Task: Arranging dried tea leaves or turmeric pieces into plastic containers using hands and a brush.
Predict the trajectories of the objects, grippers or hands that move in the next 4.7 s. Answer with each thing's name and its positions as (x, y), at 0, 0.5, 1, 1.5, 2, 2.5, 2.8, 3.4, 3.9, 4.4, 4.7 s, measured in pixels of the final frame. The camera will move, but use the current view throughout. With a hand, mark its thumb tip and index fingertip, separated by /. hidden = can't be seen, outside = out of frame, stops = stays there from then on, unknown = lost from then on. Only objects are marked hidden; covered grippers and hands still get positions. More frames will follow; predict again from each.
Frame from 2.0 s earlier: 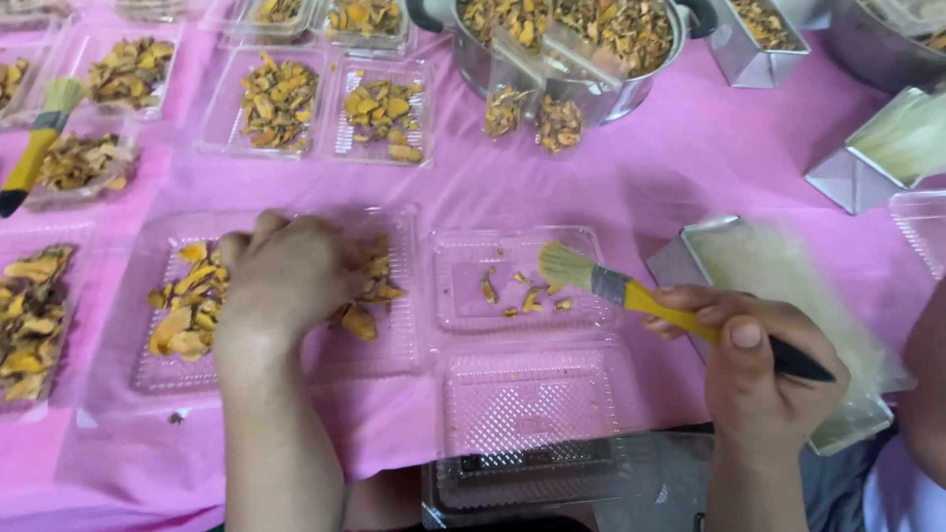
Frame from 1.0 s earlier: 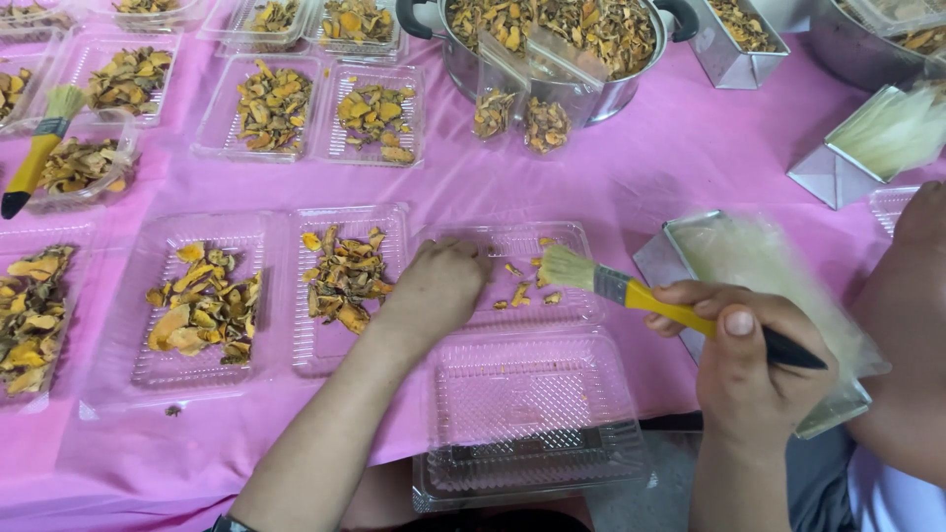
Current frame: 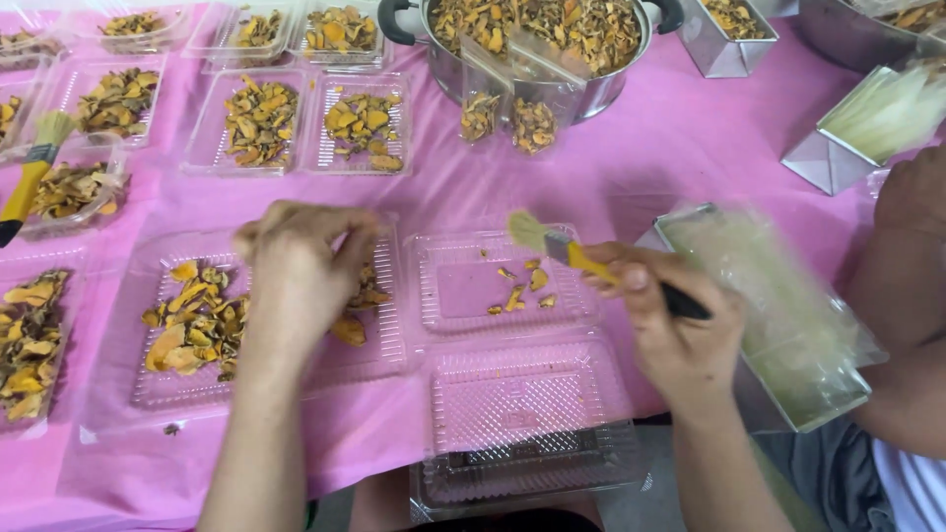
yellow-handled brush with black tip: (599, 266) (639, 281) (632, 288) (586, 316) (549, 308) (637, 299) (656, 300) (552, 306) (511, 296) (639, 277) (664, 288)
small dried turmeric piece: (514, 299) (510, 282) (506, 266) (502, 249) (465, 238) hidden hidden hidden hidden hidden hidden
small dried turmeric piece: hidden hidden hidden (488, 320) (488, 320) (481, 290) (477, 271) (467, 232) (423, 226) hidden hidden
left hand: (376, 240)/(373, 232) (508, 301)/(495, 289) (487, 290)/(493, 295) (496, 257)/(502, 265) (465, 252)/(478, 248) (480, 304)/(476, 291) (486, 308)/(465, 329) (467, 245)/(476, 226) (428, 240)/(434, 222) (402, 268)/(407, 263) (548, 310)/(534, 268)
right hand: (621, 265)/(595, 264) (692, 288)/(669, 284) (675, 292)/(655, 293) (624, 335)/(604, 333) (598, 359)/(579, 343) (685, 324)/(669, 318) (702, 323)/(685, 323) (590, 345)/(574, 332) (540, 357)/(530, 334) (677, 305)/(662, 292) (715, 322)/(692, 313)

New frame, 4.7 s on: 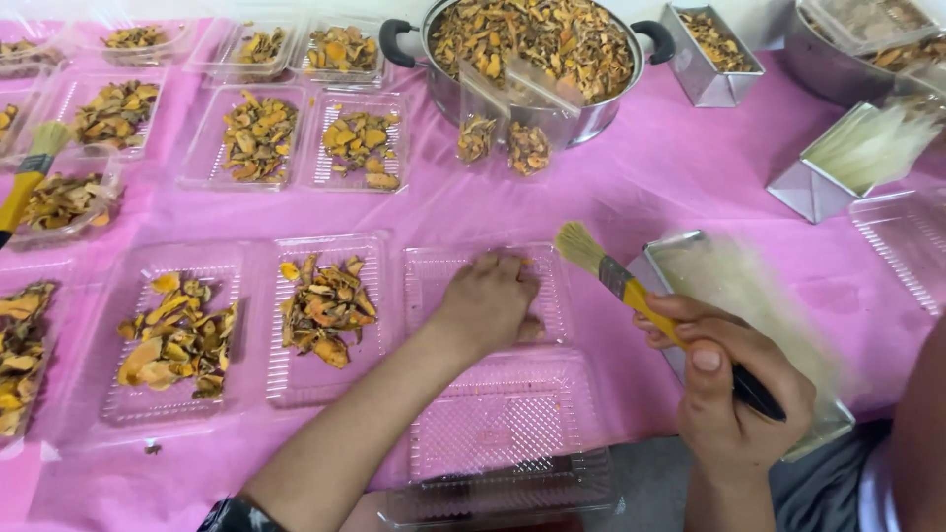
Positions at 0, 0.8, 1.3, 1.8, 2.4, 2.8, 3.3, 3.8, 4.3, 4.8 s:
yellow-handled brush with black tip: (655, 310) (594, 308) (561, 313) (624, 298) (668, 315) (676, 321) (602, 314) (557, 306) (621, 310) (664, 334)
small dried turmeric piece: hidden hidden hidden (532, 266) (532, 266) (528, 256) (523, 244) (459, 252) hidden hidden
small dried turmeric piece: hidden hidden hidden hidden hidden hidden hidden hidden (536, 292) (525, 269)
left hand: (541, 328)/(527, 286) (479, 255)/(487, 241) (466, 250)/(459, 200) (294, 283)/(318, 279) (493, 272)/(496, 273) (520, 264)/(517, 266) (524, 258)/(514, 262) (462, 265)/(473, 250) (462, 285)/(463, 287) (511, 295)/(522, 296)
right hand: (704, 346)/(681, 335) (627, 338)/(610, 326) (577, 344)/(560, 328) (662, 323)/(644, 313) (723, 346)/(700, 335) (732, 348)/(706, 340) (651, 332)/(626, 327) (603, 341)/(587, 325) (679, 337)/(659, 324) (725, 366)/(700, 350)

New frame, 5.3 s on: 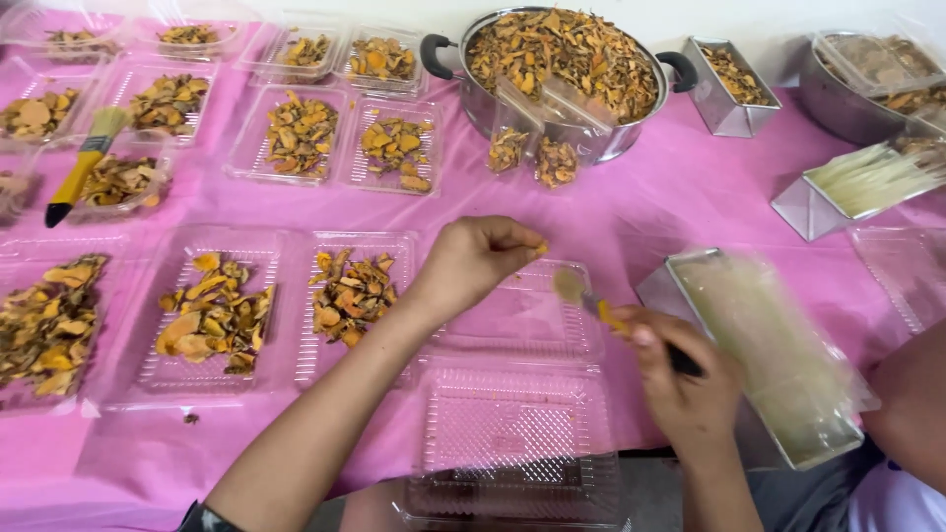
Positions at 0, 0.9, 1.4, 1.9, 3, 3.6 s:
yellow-handled brush with black tip: (615, 319) (629, 320) (654, 332) (565, 322) (652, 333) (598, 306)
clear plastic clamshell container: (513, 364) (513, 364) (513, 364) (513, 364) (531, 301) (552, 281)
left hand: (537, 254)/(544, 245) (467, 283)/(464, 292) (517, 274)/(519, 275) (514, 255)/(519, 252) (507, 376)/(467, 347) (388, 199)/(355, 174)
right hand: (645, 334)/(627, 324) (669, 344)/(656, 333) (695, 354)/(679, 350) (595, 349)/(578, 334) (669, 388)/(662, 362) (615, 337)/(620, 290)

